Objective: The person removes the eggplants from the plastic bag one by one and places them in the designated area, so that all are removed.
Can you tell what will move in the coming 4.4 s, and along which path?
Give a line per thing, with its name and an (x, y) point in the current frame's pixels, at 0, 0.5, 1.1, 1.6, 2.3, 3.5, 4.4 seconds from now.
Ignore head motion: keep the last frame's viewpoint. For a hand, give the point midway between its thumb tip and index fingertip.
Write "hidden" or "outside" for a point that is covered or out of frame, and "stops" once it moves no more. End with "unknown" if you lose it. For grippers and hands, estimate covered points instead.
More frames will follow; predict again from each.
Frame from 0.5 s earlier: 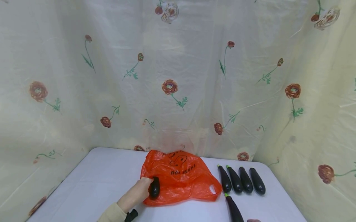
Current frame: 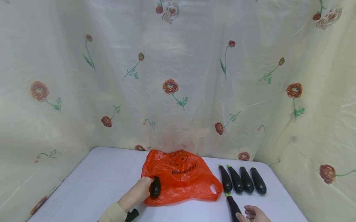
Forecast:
right hand: (240, 205) (215, 194) (199, 186) (181, 182) (171, 181) (161, 184) (161, 185)

